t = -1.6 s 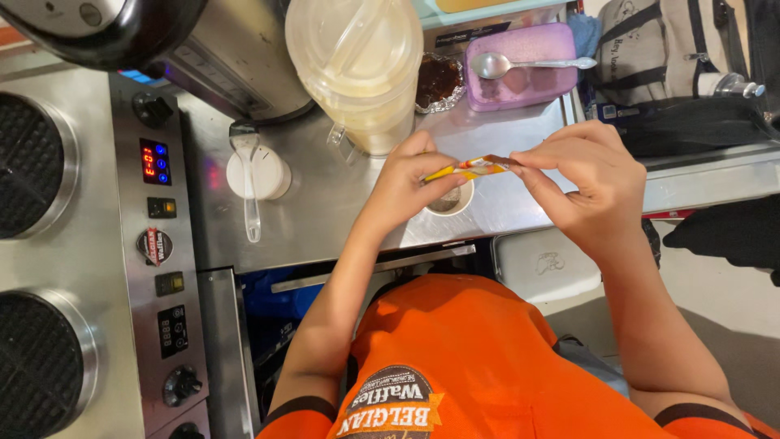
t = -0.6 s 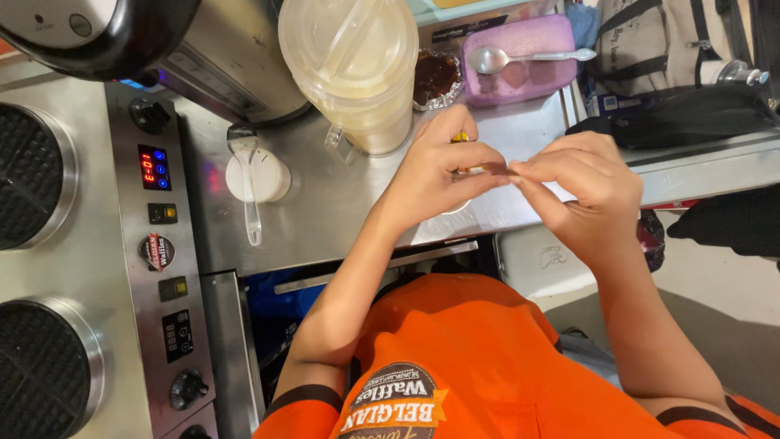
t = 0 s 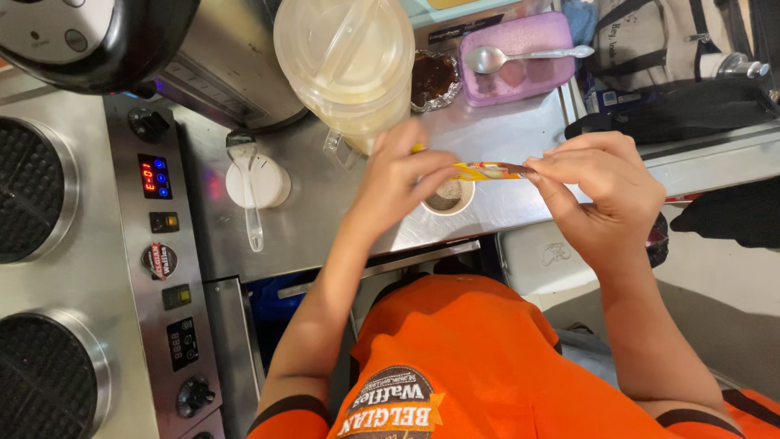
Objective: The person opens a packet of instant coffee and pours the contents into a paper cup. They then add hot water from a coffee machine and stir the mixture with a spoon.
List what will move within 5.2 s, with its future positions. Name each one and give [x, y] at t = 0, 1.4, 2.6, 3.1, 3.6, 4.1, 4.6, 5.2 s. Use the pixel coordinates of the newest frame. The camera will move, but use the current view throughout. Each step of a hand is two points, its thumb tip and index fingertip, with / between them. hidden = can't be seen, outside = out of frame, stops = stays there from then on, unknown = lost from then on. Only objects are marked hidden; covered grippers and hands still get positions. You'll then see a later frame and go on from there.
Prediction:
yellow instant coffee packet: [485, 171] [470, 208] [558, 177] [587, 167] [581, 165] [585, 169] [582, 171] [597, 172]
small torn yellow packet strip: [418, 146] [416, 181] [464, 198] [501, 184] [539, 170] [568, 160] [580, 161] [588, 165]
left hand: [456, 177]/[457, 161] [449, 208]/[455, 188] [452, 199]/[472, 182] [508, 163]/[524, 167] [530, 163]/[533, 163] [553, 164]/[562, 135] [570, 170]/[557, 166] [581, 172]/[568, 177]
right hand: [529, 172]/[541, 170] [488, 210]/[491, 209] [602, 226]/[610, 213] [611, 218]/[623, 192] stops

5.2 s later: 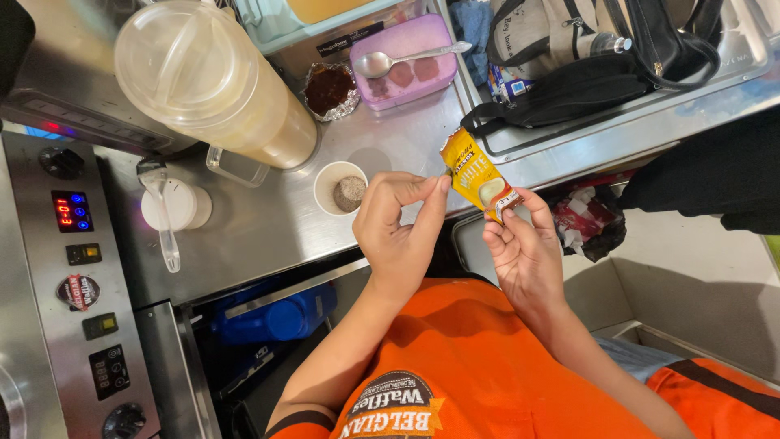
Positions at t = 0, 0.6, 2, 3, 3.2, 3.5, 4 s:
yellow instant coffee packet: [478, 176] [533, 199] [627, 232] hidden hidden hidden hidden
paper cup: [341, 188] [341, 188] hidden [525, 200] [500, 206] [416, 196] [367, 196]
left hand: [444, 182]/[429, 188] [504, 197]/[511, 184] [535, 297]/[533, 297] [553, 282]/[552, 276] [463, 243]/[465, 244] [395, 240]/[399, 243] [499, 235]/[515, 195]
right hand: [509, 212]/[516, 191] [562, 251]/[569, 236] [607, 247]/[624, 233] [488, 218]/[566, 178] [471, 225]/[538, 182] [405, 223]/[458, 163] [642, 94]/[660, 63]

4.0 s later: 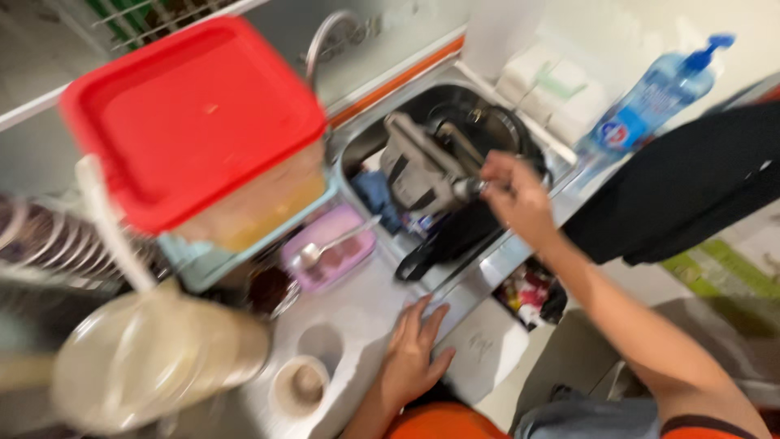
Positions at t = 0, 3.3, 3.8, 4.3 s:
long thin metal stirring spoon: hidden outside [558, 303] outside
left hand: [451, 352]/[444, 309] [475, 324]/[467, 281] [423, 371]/[420, 352] outside
right hand: [494, 187]/[492, 163] outside [729, 345]/[575, 312] outside

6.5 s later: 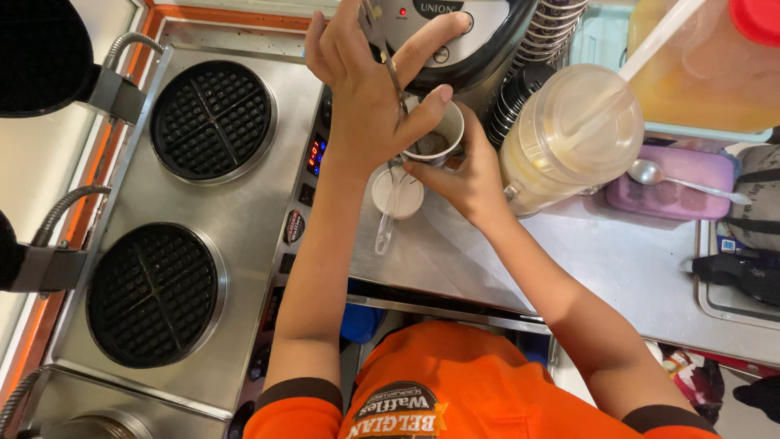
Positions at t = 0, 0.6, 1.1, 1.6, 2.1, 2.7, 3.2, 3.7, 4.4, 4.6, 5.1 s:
paper cup: [434, 132] [435, 130] [432, 124] [430, 121] [429, 125] [453, 221] [509, 287] [520, 287] [519, 280] [520, 278] [515, 282]
long thin metal stirring spoon: [392, 76] [392, 70] [352, 168] [357, 119] [372, 114] [396, 220] [501, 278] [524, 264] [538, 257] [529, 251] [541, 268]
left hand: [451, 82]/[450, 22] [455, 82]/[452, 19] [417, 131]/[372, 90] [390, 111]/[391, 125] [397, 110]/[395, 127] [432, 221]/[416, 238] [513, 282]/[517, 277] [535, 277]/[538, 271] [545, 274]/[540, 271] [540, 269]/[530, 268] [535, 274]/[536, 266]
right hand: [408, 169]/[439, 100] [408, 167]/[444, 98] [409, 160]/[452, 97] [404, 155]/[446, 96] [401, 160]/[440, 102] [430, 254]/[467, 197] [487, 305]/[520, 268] [501, 303]/[533, 269] [502, 298]/[535, 261] [501, 297]/[536, 259] [546, 287]/[557, 266]

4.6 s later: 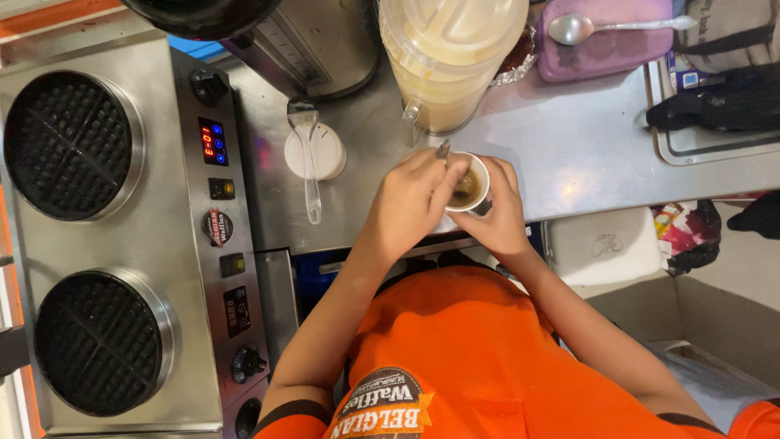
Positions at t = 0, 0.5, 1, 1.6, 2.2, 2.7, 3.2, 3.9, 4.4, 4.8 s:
long thin metal stirring spoon: [444, 154] [457, 169] [458, 166] [460, 163] [458, 164] [456, 164] [454, 186] [435, 162] [439, 163] [435, 170]
left hand: [460, 170]/[451, 172] [456, 178]/[456, 169] [454, 185]/[456, 175] [456, 182]/[449, 178] [454, 183]/[448, 179] [452, 181]/[449, 177] [456, 186]/[454, 178] [453, 173]/[436, 182] [454, 168]/[450, 170] [458, 170]/[453, 175]
right hand: [449, 209]/[472, 155] [467, 189]/[468, 162] [459, 174]/[461, 168] [458, 168]/[457, 157] [456, 166]/[456, 156] [458, 161]/[456, 153] [561, 127]/[560, 131] [496, 239]/[501, 255] [616, 282]/[619, 277] outside

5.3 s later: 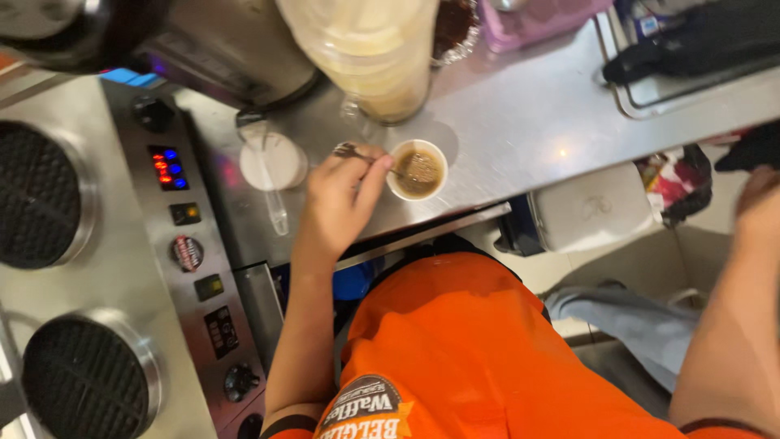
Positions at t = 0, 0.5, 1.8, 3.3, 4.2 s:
paper cup: [417, 169] [417, 169] [417, 169] [416, 188] [423, 191]
long thin metal stirring spoon: [366, 157] [355, 148] [368, 161] [344, 178] [338, 206]
left hand: [386, 161]/[383, 164] [378, 161]/[369, 173] [376, 173]/[381, 167] [370, 186]/[373, 186] [356, 200]/[363, 200]
right hand: [732, 169]/[736, 176] [453, 207]/[451, 159] [541, 87]/[539, 118] [407, 212]/[422, 160] [409, 215]/[426, 165]

